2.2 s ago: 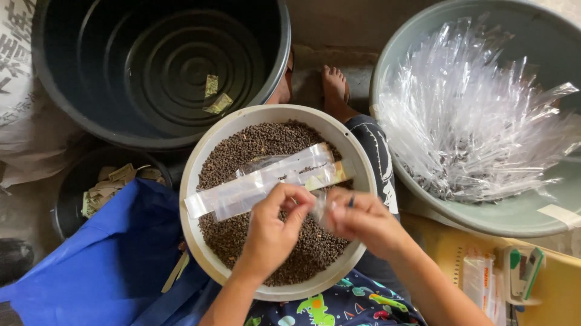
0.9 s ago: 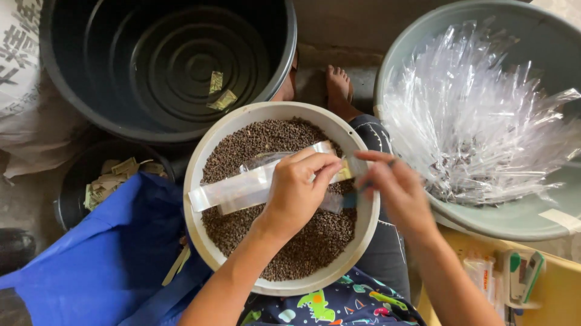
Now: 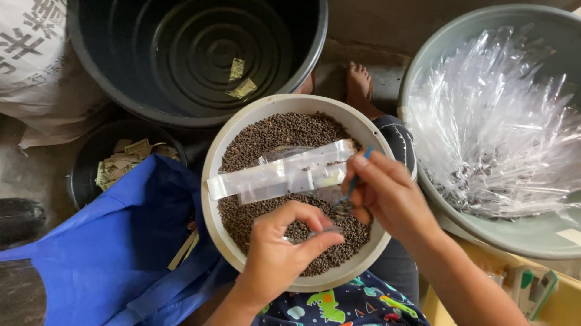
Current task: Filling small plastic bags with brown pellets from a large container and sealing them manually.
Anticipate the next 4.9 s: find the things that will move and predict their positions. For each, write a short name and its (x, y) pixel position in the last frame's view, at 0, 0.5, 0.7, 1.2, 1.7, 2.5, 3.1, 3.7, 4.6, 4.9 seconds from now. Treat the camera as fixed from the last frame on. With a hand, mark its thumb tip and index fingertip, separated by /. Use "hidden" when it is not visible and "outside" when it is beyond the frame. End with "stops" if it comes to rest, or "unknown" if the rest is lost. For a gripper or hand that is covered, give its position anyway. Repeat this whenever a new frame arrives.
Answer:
small blue scoop: (355, 180) hidden hidden hidden (412, 194) (368, 182) (379, 195) (480, 176) (318, 189) (332, 191)
small clear plastic bag: (313, 236) (322, 222) (332, 236) (344, 204) (368, 198) (350, 195) (348, 180) (471, 154) hidden hidden
left hand: (340, 242)/(320, 234) (362, 207)/(322, 177) (365, 207)/(354, 187) (378, 210)/(368, 198) (384, 222)/(371, 208) (348, 189)/(357, 184) (353, 205)/(352, 196) (373, 142)/(382, 137) (295, 275)/(268, 254) (321, 241)/(301, 230)
right hand: (361, 159)/(350, 171) (334, 211)/(330, 206) (352, 225)/(339, 201) (354, 224)/(346, 195) (386, 198)/(381, 190) (348, 180)/(357, 178) (354, 193)/(354, 171) (465, 167)/(472, 165) (319, 201)/(310, 203) (337, 173)/(331, 188)

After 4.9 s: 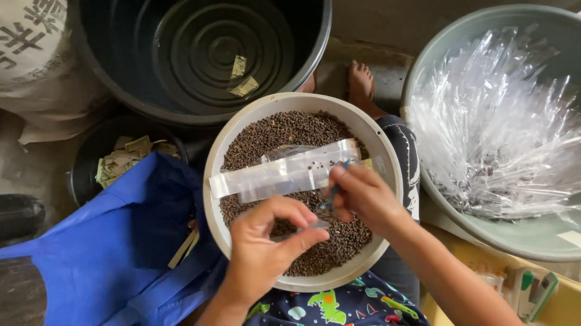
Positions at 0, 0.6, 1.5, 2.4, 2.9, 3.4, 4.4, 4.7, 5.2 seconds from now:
small blue scoop: (334, 189) (347, 186) (367, 181) (368, 217) (381, 232) (504, 177) (336, 189) (368, 194) (356, 227)
small clear plastic bag: (313, 226) (339, 187) (353, 183) (335, 215) (313, 156) (491, 146) hidden hidden hidden
small clear plastic bag: hidden hidden hidden hidden hidden hidden (314, 224) (335, 221) (323, 195)
left hand: (324, 239)/(305, 228) (354, 196)/(327, 176) (346, 204)/(355, 207) (327, 203)/(334, 198) (280, 104)/(281, 102) (368, 172)/(379, 167) (330, 236)/(310, 224) (357, 232)/(342, 201) (367, 219)/(357, 178)
right hand: (339, 171)/(333, 185) (322, 218)/(312, 215) (358, 180)/(347, 180) (353, 217)/(350, 233) (357, 221)/(355, 221) (495, 166)/(497, 160) (339, 170)/(334, 187) (370, 188)/(364, 198) (345, 216)/(332, 187)

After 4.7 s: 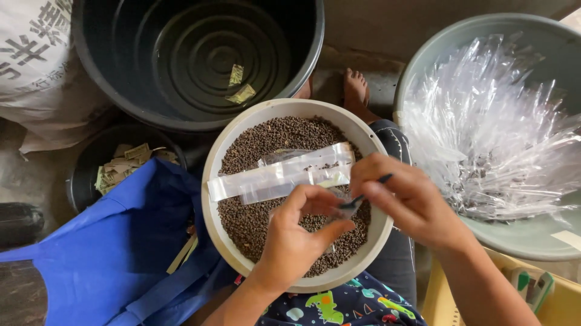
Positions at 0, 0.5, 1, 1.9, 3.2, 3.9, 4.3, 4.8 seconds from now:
small blue scoop: (363, 195) (352, 228) (341, 257) (376, 196) hidden hidden hidden hidden
small clear plastic bag: (331, 222) (319, 196) (318, 234) (341, 206) hidden hidden hidden hidden
pile of filled clear bags: (490, 136) (490, 136) (490, 136) (490, 136) (490, 136) (484, 140) (467, 132) (492, 132)
left hand: (352, 232)/(337, 201) (362, 218)/(351, 178) (312, 180)/(320, 169) (331, 213)/(334, 207) (267, 164)/(256, 146) (211, 213)/(198, 206) (217, 200)/(208, 186) (346, 190)/(346, 177)
right hand: (365, 188)/(359, 198) (341, 217)/(327, 188) (331, 255)/(321, 251) (354, 200)/(350, 207) (404, 187)/(436, 153) (403, 137)/(429, 130) (388, 141)/(411, 131) (421, 138)/(422, 136)

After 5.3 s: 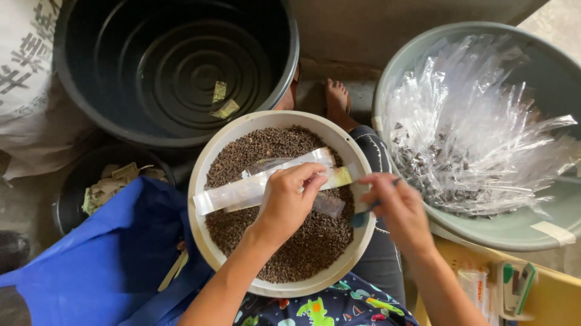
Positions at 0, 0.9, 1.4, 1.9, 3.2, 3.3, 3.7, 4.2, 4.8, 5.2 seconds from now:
small blue scoop: (372, 205) (343, 195) (354, 209) (364, 223) (336, 236) (372, 214) (441, 173) (405, 181) (333, 197) (332, 194)
small clear plastic bag: (313, 177) (303, 240) (294, 203) (304, 192) (270, 176) (306, 162) (430, 151) hidden hidden hidden
small clear plastic bag: hidden hidden hidden hidden hidden hidden hidden (301, 211) (282, 242) (279, 207)
left hand: (329, 177)/(329, 173) (330, 247)/(314, 229) (311, 212)/(288, 199) (275, 171)/(279, 166) (222, 130)/(220, 128) (267, 121)/(265, 119) (346, 183)/(346, 181) (335, 224)/(333, 217) (318, 249)/(307, 234) (309, 208)/(280, 190)
right hand: (381, 178)/(364, 178) (347, 175)/(340, 190) (300, 217)/(296, 205) (340, 226)/(335, 226) (314, 229)/(316, 233) (352, 205)/(351, 213) (427, 172)/(437, 161) (308, 209)/(286, 184) (336, 174)/(330, 194) (294, 234)/(289, 233)

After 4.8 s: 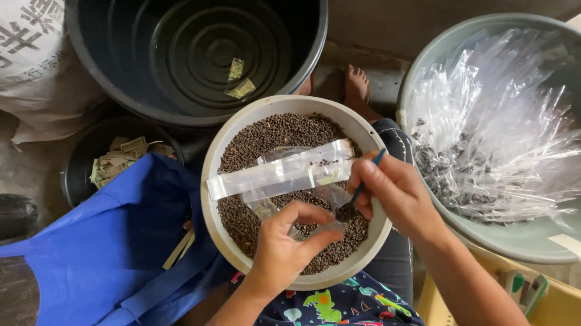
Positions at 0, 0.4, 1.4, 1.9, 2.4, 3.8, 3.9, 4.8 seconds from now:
small blue scoop: (360, 188) (358, 185) (354, 178) (364, 219) hidden (320, 192) (339, 191) hidden
small clear plastic bag: (304, 228) (306, 193) (341, 194) (333, 233) (319, 163) hidden hidden hidden
small clear plastic bag: hidden hidden hidden hidden hidden (292, 221) (304, 223) (334, 199)
left hand: (341, 238)/(331, 222) (347, 194)/(323, 171) (337, 203)/(348, 203) (332, 208)/(331, 201) (289, 118)/(292, 117) (308, 228)/(286, 217) (318, 236)/(308, 225) (353, 215)/(351, 196)
right hand: (365, 166)/(356, 185) (313, 223)/(308, 221) (346, 178)/(343, 184) (348, 227)/(343, 239) (355, 221)/(352, 224) (319, 187)/(315, 201) (345, 173)/(337, 188) (344, 193)/(345, 189)

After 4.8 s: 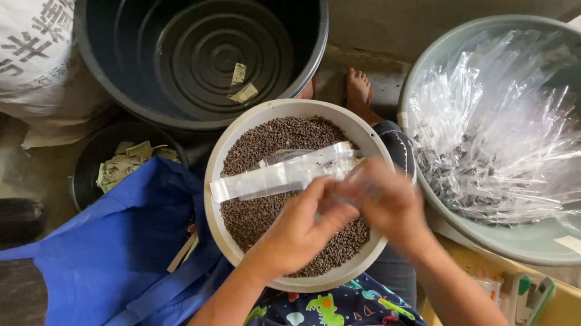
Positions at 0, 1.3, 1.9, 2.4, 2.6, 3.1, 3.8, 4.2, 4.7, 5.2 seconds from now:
small blue scoop: hidden (372, 198) (401, 189) (421, 183) (364, 181) (315, 187) (382, 168) (441, 151) (347, 250) (353, 194)
small clear plastic bag: (334, 199) (330, 203) (395, 127) hidden hidden hidden hidden hidden hidden hidden
small clear plastic bag: hidden hidden hidden hidden (346, 180) (292, 250) (328, 204) (372, 170) (322, 222) (327, 197)
left hand: (353, 214)/(350, 196) (336, 208)/(340, 199) (358, 122)/(347, 99) (362, 146)/(364, 145) (375, 162)/(373, 160) (319, 239)/(283, 223) (345, 190)/(318, 174) (337, 190)/(344, 204) (331, 177)/(326, 158) (324, 186)/(331, 175)
right hand: (344, 193)/(344, 189) (347, 197)/(345, 195) (433, 167)/(430, 171) (439, 160)/(410, 174) (352, 182)/(340, 173) (308, 192)/(308, 204) (329, 205)/(324, 190) (426, 137)/(414, 151) (347, 251)/(321, 244) (333, 195)/(331, 193)

